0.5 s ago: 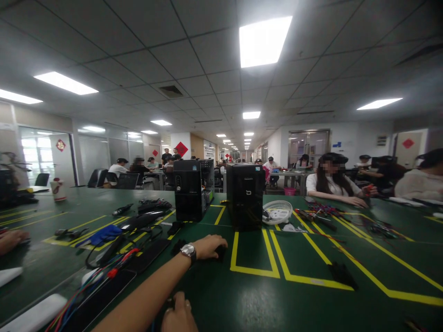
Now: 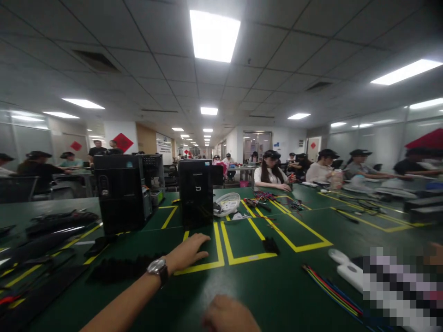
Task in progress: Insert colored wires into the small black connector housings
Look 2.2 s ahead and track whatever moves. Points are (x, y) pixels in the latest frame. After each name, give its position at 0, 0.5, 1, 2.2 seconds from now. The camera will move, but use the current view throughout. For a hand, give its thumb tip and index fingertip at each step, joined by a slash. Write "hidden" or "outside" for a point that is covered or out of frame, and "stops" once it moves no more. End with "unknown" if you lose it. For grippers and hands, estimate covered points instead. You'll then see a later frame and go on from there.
small black connector housing: (271, 245) (271, 243) (238, 270) (187, 277)
left hand: (208, 255)/(212, 240) (274, 253)/(268, 240) (249, 287)/(233, 258) (182, 281)/(188, 259)
right hand: (229, 316)/(218, 316) (329, 283)/(321, 280) (323, 272)/(319, 278) (188, 290)/(195, 287)

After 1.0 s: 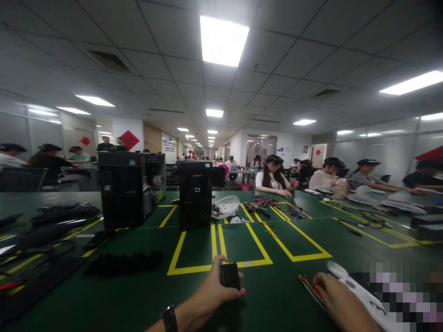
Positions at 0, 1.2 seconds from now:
small black connector housing: (230, 276) (178, 279)
left hand: (240, 294)/(226, 262) (173, 282)/(181, 260)
right hand: (318, 285)/(314, 291) (178, 291)/(186, 289)

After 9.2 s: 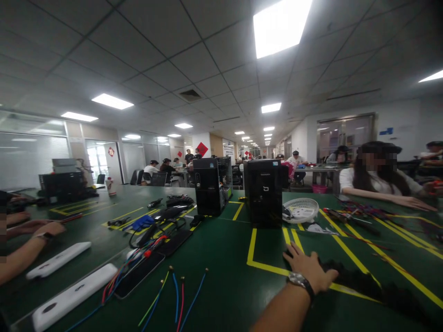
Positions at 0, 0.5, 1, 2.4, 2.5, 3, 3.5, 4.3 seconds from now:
row of black connector housings: (367, 287) (381, 290) stops
small black connector housing: hidden (311, 262) (307, 265) (278, 280) (278, 282) (280, 284) (282, 284) (284, 283)
left hand: (346, 276)/(321, 253) (306, 264)/(297, 248) (310, 279)/(306, 256) (274, 281)/(275, 261) (275, 285)/(276, 263) (290, 300)/(284, 270) (289, 294)/(284, 271) (297, 290)/(272, 257)

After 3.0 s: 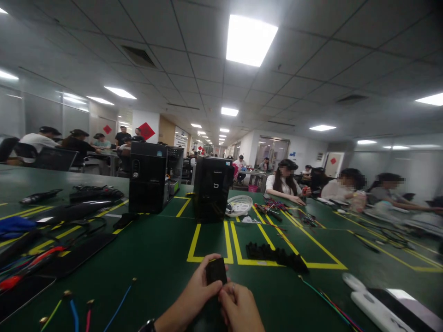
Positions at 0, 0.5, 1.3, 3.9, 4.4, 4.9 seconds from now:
small black connector housing: (216, 272) (219, 272) (223, 270) (205, 251) (150, 240) (147, 240)
left hand: (223, 283)/(221, 259) (223, 278)/(221, 259) (230, 273)/(212, 249) (207, 225)/(209, 237) (158, 220)/(154, 233) (158, 225)/(154, 230)
right hand: (221, 290)/(221, 303) (219, 290)/(218, 299) (221, 280)/(221, 299) unknown

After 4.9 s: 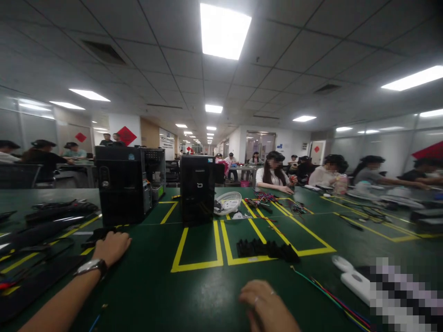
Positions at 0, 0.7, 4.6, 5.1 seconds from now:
small black connector housing: (117, 258) (108, 260) stops
small black connector housing: (243, 248) (245, 249) (209, 259) (207, 247)
green wire: (315, 286) (305, 265) hidden hidden
left hand: (134, 237)/(130, 243) (251, 261)/(245, 243) (209, 228)/(219, 235) (205, 228)/(207, 233)
right hand: (265, 299)/(251, 289) (306, 267)/(304, 271) unknown

